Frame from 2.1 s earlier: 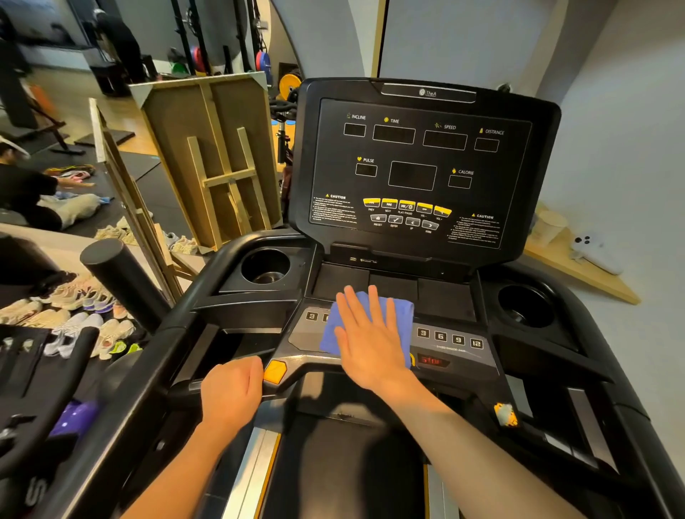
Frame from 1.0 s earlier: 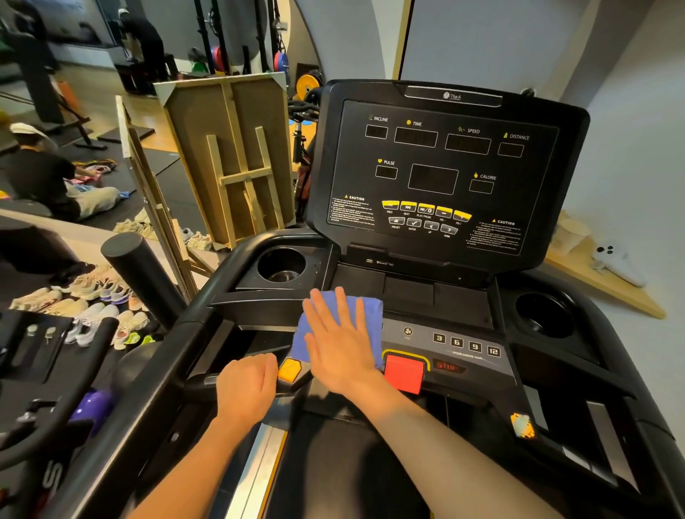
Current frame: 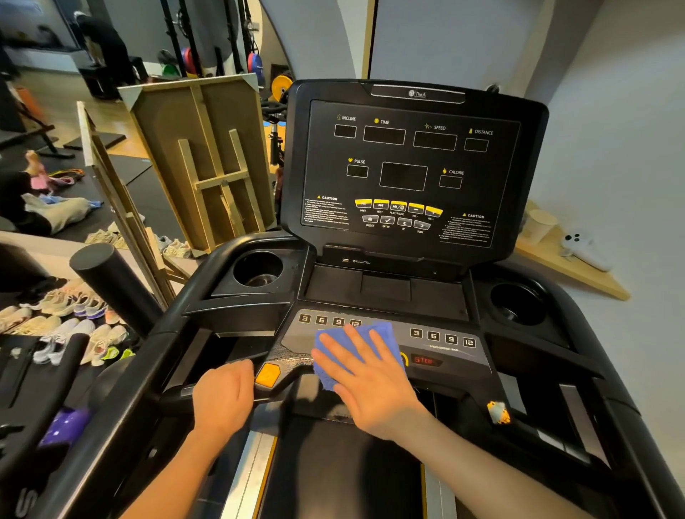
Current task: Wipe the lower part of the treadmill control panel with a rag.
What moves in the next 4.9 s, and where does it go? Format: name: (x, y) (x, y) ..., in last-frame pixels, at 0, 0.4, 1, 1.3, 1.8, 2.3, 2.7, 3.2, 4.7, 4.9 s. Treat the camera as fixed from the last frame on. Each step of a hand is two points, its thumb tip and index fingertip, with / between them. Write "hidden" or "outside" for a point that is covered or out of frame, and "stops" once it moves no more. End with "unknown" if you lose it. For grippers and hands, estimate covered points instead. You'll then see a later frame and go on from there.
blue rag: (359, 355) (412, 366) (470, 372) (464, 342) (361, 333) (302, 368) (282, 386) (338, 284) (437, 377) (392, 385)
left hand: (249, 379)/(247, 388) (247, 384)/(247, 388) (246, 386)/(246, 391) (248, 382)/(247, 388) (254, 381)/(251, 384) (246, 380)/(249, 391) (254, 402)/(248, 397) (251, 387)/(250, 389) stops
right hand: (339, 384)/(324, 347) (393, 389)/(381, 350) (465, 381)/(467, 354) (439, 338)/(459, 311) (323, 332)/(337, 303) (276, 385)/(263, 352) (257, 386)/(255, 382) (331, 296)/(319, 292) (415, 378)/(403, 376) (381, 399)/(371, 383)

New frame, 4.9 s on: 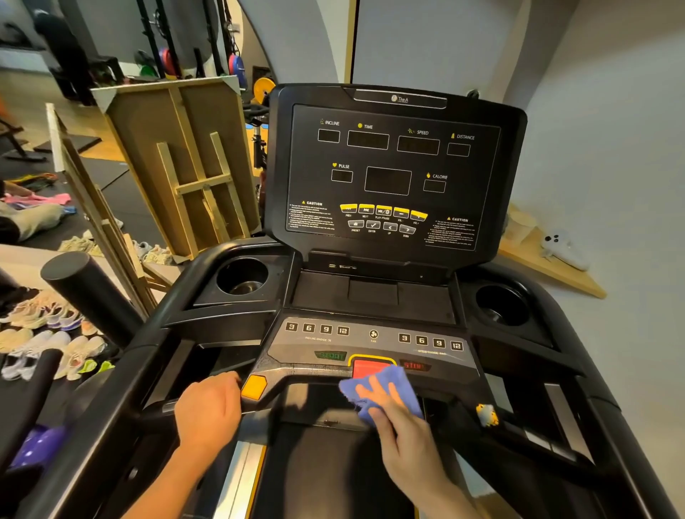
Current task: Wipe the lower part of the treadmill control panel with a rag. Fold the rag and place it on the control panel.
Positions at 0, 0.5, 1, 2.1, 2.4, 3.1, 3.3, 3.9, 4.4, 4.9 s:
blue rag: (382, 393) (284, 298) (273, 369) (348, 371) (399, 375) (391, 353) (378, 355) (392, 359) (391, 301) (375, 287)
left hand: (240, 397)/(236, 397) (242, 393)/(239, 394) (230, 393)/(231, 411) (236, 407)/(235, 405) (235, 411)/(235, 406) (308, 325)/(315, 326) (343, 319)/(344, 314) (367, 332)/(363, 326) (365, 284)/(366, 280) (355, 261)/(357, 258)
right hand: (371, 408)/(360, 391) (296, 309)/(288, 305) (259, 383)/(253, 373) (337, 382)/(326, 384) (416, 366)/(401, 372) (366, 342)/(358, 325) (392, 323)/(387, 309) (411, 329)/(410, 329) (417, 289)/(415, 282) (403, 262)/(402, 258)

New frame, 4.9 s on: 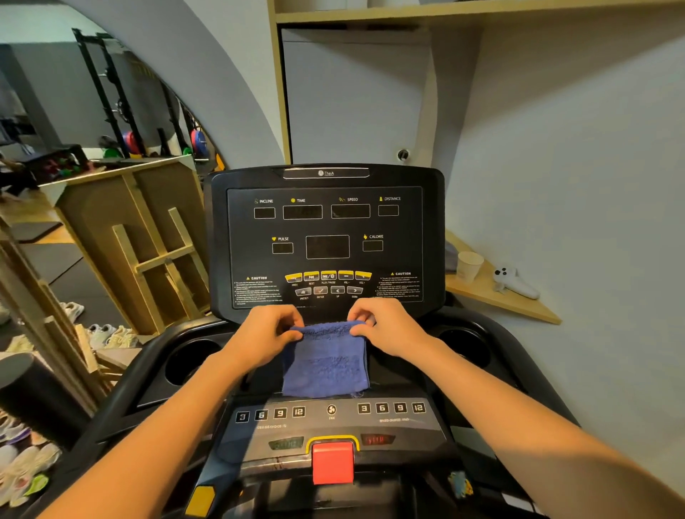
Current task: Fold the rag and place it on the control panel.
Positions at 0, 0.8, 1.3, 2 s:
left hand: (301, 335)/(303, 332) (312, 359)/(315, 348) (310, 372)/(320, 341) (313, 374)/(318, 359)
right hand: (351, 328)/(349, 323) (342, 357)/(336, 351) (350, 365)/(349, 370) (351, 370)/(346, 366)

